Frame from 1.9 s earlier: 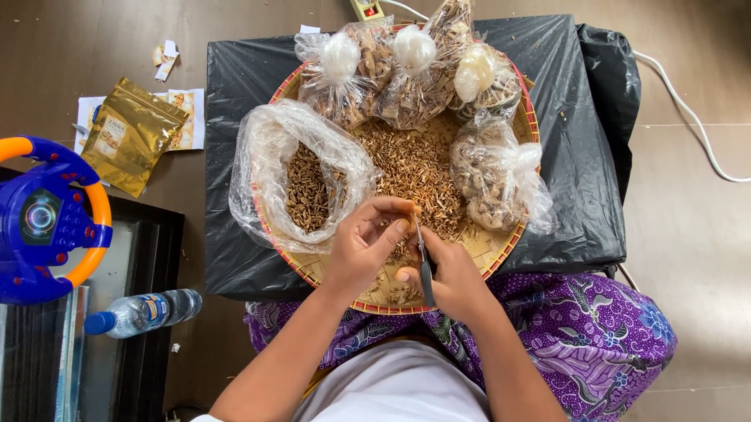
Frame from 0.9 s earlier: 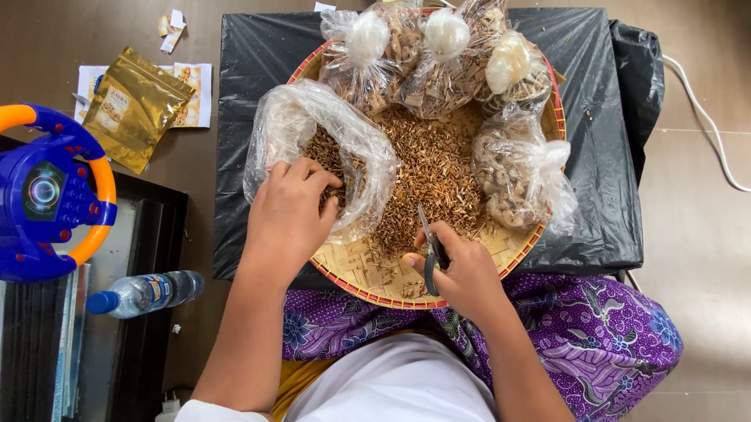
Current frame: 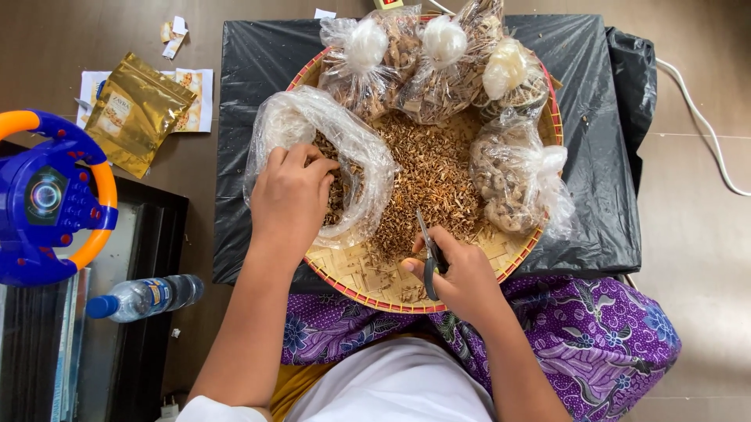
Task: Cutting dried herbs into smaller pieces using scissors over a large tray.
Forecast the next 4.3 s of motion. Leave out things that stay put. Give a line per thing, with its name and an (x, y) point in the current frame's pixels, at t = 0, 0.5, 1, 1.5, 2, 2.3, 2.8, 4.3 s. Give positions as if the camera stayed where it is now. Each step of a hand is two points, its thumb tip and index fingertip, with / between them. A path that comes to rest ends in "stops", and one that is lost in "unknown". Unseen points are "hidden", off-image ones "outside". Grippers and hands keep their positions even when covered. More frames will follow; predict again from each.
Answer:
black-handled scissors: (429, 253) (430, 254) (433, 254) (453, 254) (452, 257) (449, 260) stops
small dried herb piece: hidden (337, 177) (397, 205) (444, 204) (442, 219) (437, 215) (441, 218) (438, 225)
left hand: (326, 178)/(333, 175) (331, 183)/(335, 183) (391, 215)/(396, 205) (436, 209)/(438, 201) (435, 224)/(436, 214) (432, 221)/(433, 212) (436, 222)/(438, 214) (434, 234)/(431, 226)
right hand: (402, 265)/(416, 255) (404, 266)/(416, 255) (405, 267)/(417, 256) (422, 256)/(433, 246) (421, 257)/(439, 257) (417, 270)/(435, 260) stops

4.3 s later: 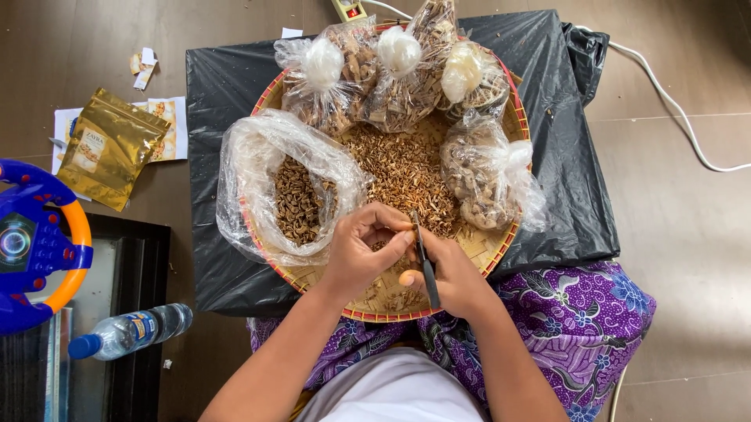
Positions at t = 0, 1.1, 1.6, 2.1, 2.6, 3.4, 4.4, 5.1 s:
black-handled scissors: (425, 265) (422, 262) (423, 266) (423, 267) (422, 265) (422, 265) (412, 252) (417, 255)
left hand: (410, 239)/(406, 231) (408, 235)/(404, 231) (411, 238)/(407, 235) (406, 231)/(402, 231) (403, 225)/(401, 228) (404, 226)/(401, 229) (302, 203)/(312, 203) (378, 220)/(383, 214)
right hand: (395, 277)/(411, 268) (396, 267)/(410, 263) (391, 281)/(414, 269) (389, 280)/(410, 269) (389, 274)/(412, 268) (391, 280)/(412, 270) (389, 261)/(412, 253) (388, 268)/(408, 256)

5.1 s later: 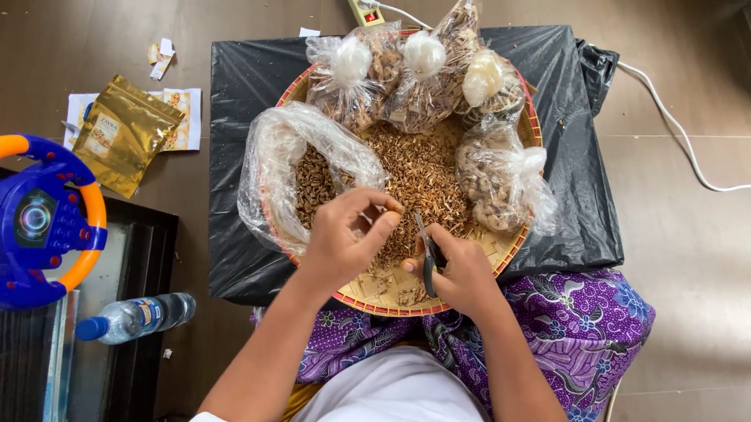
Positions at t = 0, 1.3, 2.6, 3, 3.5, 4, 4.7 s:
small dried herb piece: (401, 212) (416, 220) stops
left hand: (394, 216)/(398, 211) (414, 223)/(417, 234) (413, 215)/(418, 230) (414, 218)/(420, 232) (410, 215)/(416, 229) stops

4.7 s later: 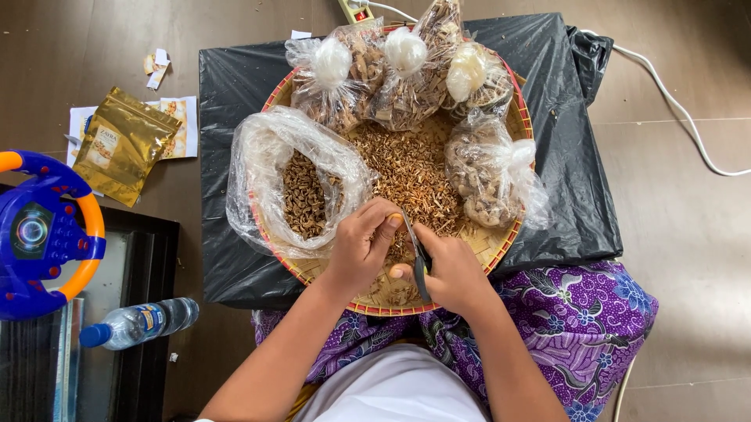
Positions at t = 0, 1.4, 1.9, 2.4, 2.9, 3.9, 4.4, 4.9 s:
small dried herb piece: hidden hidden (320, 208) (378, 208) (403, 222) (409, 225) (407, 224) (403, 221)
left hand: (396, 211)/(404, 228) (307, 203)/(315, 205) (314, 213)/(315, 210) (374, 214)/(379, 204) (402, 224)/(400, 217) (407, 230)/(405, 221) (405, 226)/(403, 220) (401, 223)/(399, 217)
right hand: (389, 273)/(412, 256) (393, 256)/(411, 242) (391, 258)/(408, 245) (388, 267)/(405, 250) stops

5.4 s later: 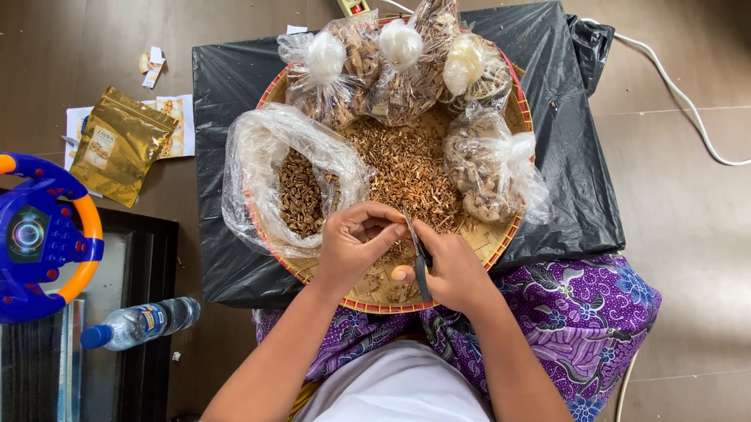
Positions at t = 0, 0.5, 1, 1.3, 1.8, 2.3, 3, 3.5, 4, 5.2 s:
left hand: (406, 231)/(402, 220) (402, 228)/(399, 218) (403, 225)/(398, 216) (406, 233)/(403, 193) (404, 227)/(408, 202) (332, 186)/(339, 183) (281, 208)/(308, 217) (299, 219)/(307, 214) (303, 217)/(307, 209) (352, 218)/(356, 215)

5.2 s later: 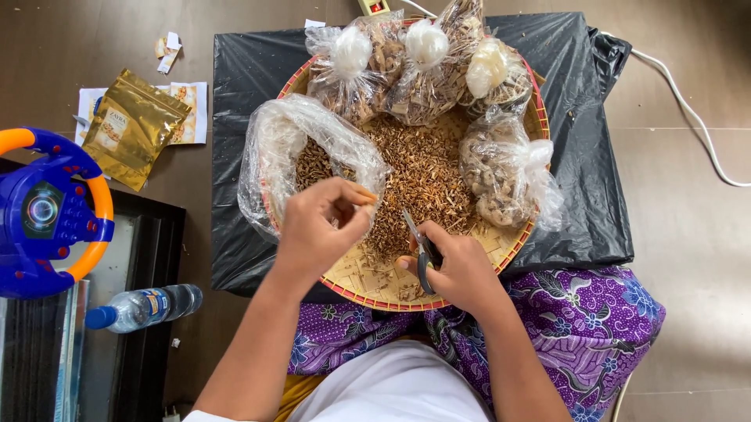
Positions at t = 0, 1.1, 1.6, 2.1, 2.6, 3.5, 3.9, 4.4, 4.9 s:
small dried herb piece: (374, 204) (416, 214) (415, 213) (415, 214) (409, 203) (415, 215) stops
left hand: (366, 213)/(370, 209) (414, 219)/(409, 214) (414, 217)/(409, 213) (414, 219)/(408, 214) (404, 206)/(407, 201) (416, 219)/(409, 211) (415, 219)/(407, 213) stops
right hand: (401, 263)/(415, 251) (401, 260)/(423, 255) (399, 264)/(421, 256) (406, 259)/(424, 255) (402, 260)/(423, 255) (400, 259)/(423, 256) (398, 273)/(422, 257) (398, 265)/(423, 262) (397, 276)/(422, 265)

